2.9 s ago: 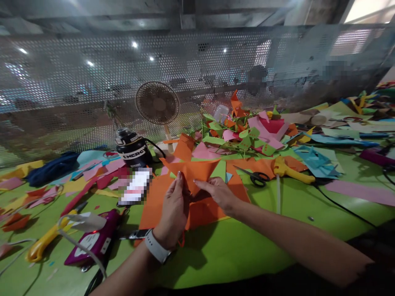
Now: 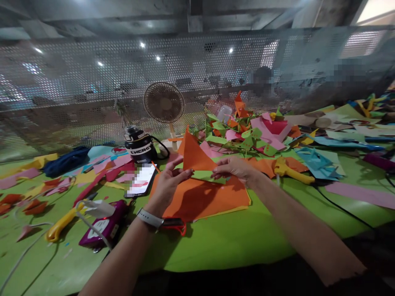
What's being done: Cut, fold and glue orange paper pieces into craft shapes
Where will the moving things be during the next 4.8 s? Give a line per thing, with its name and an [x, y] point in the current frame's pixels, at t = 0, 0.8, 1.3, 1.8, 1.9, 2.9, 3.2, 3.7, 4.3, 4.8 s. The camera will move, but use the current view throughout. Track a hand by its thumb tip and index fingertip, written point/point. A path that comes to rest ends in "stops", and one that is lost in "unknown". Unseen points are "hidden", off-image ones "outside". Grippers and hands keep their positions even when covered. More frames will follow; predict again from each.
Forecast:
folded orange paper piece: [195, 159] [192, 167] [203, 157] [193, 165] [194, 166] [193, 166] [192, 162] [175, 156] stops
black-handled scissors: [255, 175] [255, 175] [255, 175] [255, 175] [255, 175] [239, 156] [205, 162] [205, 180] [205, 186] [205, 186]
left hand: [193, 171]/[185, 159] [187, 177]/[185, 173] [196, 178]/[193, 170] [190, 172]/[192, 177] [189, 172]/[191, 176] [187, 171]/[184, 174] [193, 174]/[188, 176] [179, 166]/[180, 169] stops
right hand: [210, 172]/[213, 172] [204, 170]/[214, 177] [205, 164]/[218, 173] [228, 140]/[229, 145] [249, 129]/[249, 132] [236, 164]/[241, 158] [203, 173]/[212, 166] [201, 187]/[211, 190] [199, 194]/[211, 195] [200, 192]/[211, 195]

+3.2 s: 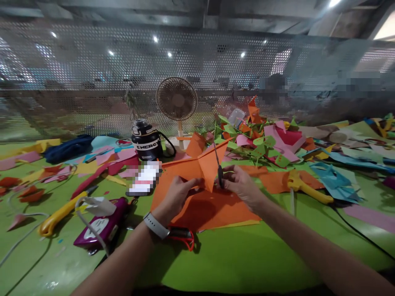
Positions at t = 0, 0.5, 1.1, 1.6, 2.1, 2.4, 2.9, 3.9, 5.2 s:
folded orange paper piece: [202, 166] [186, 158] [182, 159] [183, 160] [183, 160] [183, 161] [184, 161] [186, 160] [190, 163]
black-handled scissors: [219, 169] [217, 188] [216, 195] [215, 194] [215, 194] [215, 194] [215, 194] [216, 194] [213, 191]
left hand: [203, 180]/[197, 181] [190, 170]/[190, 173] [189, 168]/[189, 170] [191, 169]/[192, 172] [191, 170]/[191, 172] [192, 170]/[192, 171] [192, 171]/[192, 172] [179, 161]/[181, 163] [186, 164]/[185, 168]
right hand: [216, 181]/[224, 172] [213, 196]/[221, 199] [209, 204]/[221, 205] [210, 201]/[220, 204] stops

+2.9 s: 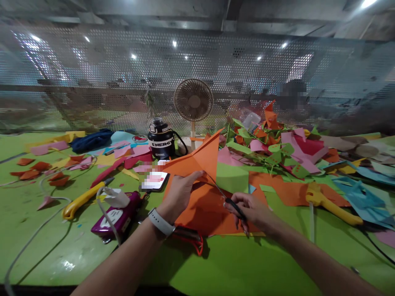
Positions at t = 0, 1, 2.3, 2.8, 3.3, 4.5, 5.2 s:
folded orange paper piece: [197, 162] [198, 161] [203, 164] [203, 164] [205, 165] [211, 169] [214, 168]
left hand: [205, 173]/[205, 174] [192, 161]/[193, 164] [199, 165]/[197, 169] [200, 166]/[198, 168] [203, 167]/[201, 173] [209, 171]/[205, 182] [210, 173]/[206, 182]
right hand: [221, 206]/[231, 210] [221, 204]/[233, 209] [221, 203]/[232, 208] [221, 203]/[232, 208] [222, 201]/[231, 207] [222, 199]/[227, 204] [221, 198]/[228, 203]

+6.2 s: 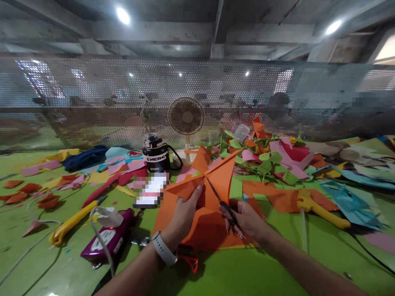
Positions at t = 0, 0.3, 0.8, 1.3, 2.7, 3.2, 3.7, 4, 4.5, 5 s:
folded orange paper piece: [207, 181] [207, 181] [202, 179] [198, 179] [227, 223] [228, 225] [228, 224] [229, 224] [230, 224] [230, 219]
black-handled scissors: [223, 204] [223, 204] [222, 206] [287, 172] [267, 193] stops
left hand: [205, 185]/[202, 195] [204, 186]/[202, 196] [199, 183]/[200, 188] [190, 179]/[189, 183] [216, 213]/[213, 230] [241, 254]/[227, 217] [239, 255]/[227, 217] [240, 254]/[227, 217] [239, 253]/[232, 221] [235, 250]/[237, 231]
right hand: [217, 207]/[223, 213] [217, 207]/[223, 214] [216, 210]/[225, 216] [274, 169]/[276, 177] [248, 218]/[240, 217] [258, 230]/[240, 227] [238, 212]/[236, 208] [239, 219]/[237, 219] [239, 216]/[237, 212] [238, 215]/[235, 208]

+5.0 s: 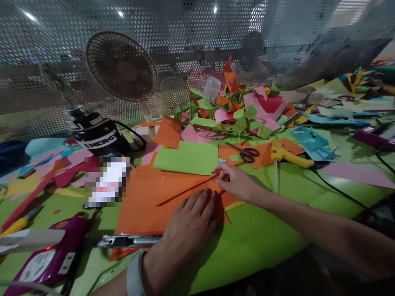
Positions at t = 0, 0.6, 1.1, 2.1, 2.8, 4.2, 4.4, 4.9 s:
folded orange paper piece: [209, 188] [209, 188] [209, 188] [210, 187] [209, 186] [216, 189] [218, 194] [216, 193]
left hand: [216, 216]/[217, 197] [229, 228]/[218, 197] [229, 229]/[216, 200] [229, 228]/[216, 195] [231, 230]/[217, 194] [229, 232]/[216, 198] [227, 202]/[213, 200] [230, 196]/[208, 208]
right hand: [216, 182]/[213, 176] [216, 181]/[212, 176] [217, 182]/[212, 176] [217, 182]/[211, 176] [216, 182]/[211, 174] [220, 196]/[234, 190] stops

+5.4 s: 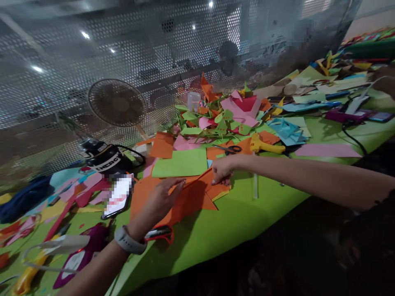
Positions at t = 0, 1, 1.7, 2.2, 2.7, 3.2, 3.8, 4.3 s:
left hand: [186, 183]/[186, 184] [193, 206]/[192, 187] [190, 194]/[190, 201] [189, 195]/[192, 192] [198, 204]/[201, 193] [204, 212]/[202, 190] [205, 219]/[203, 188] [208, 218]/[201, 189]
right hand: [209, 192]/[222, 183] [200, 198]/[207, 195] [198, 189]/[203, 188] [202, 189]/[198, 183] [201, 183]/[198, 184] [202, 183]/[198, 184] [203, 188]/[201, 187] [204, 184]/[202, 185]

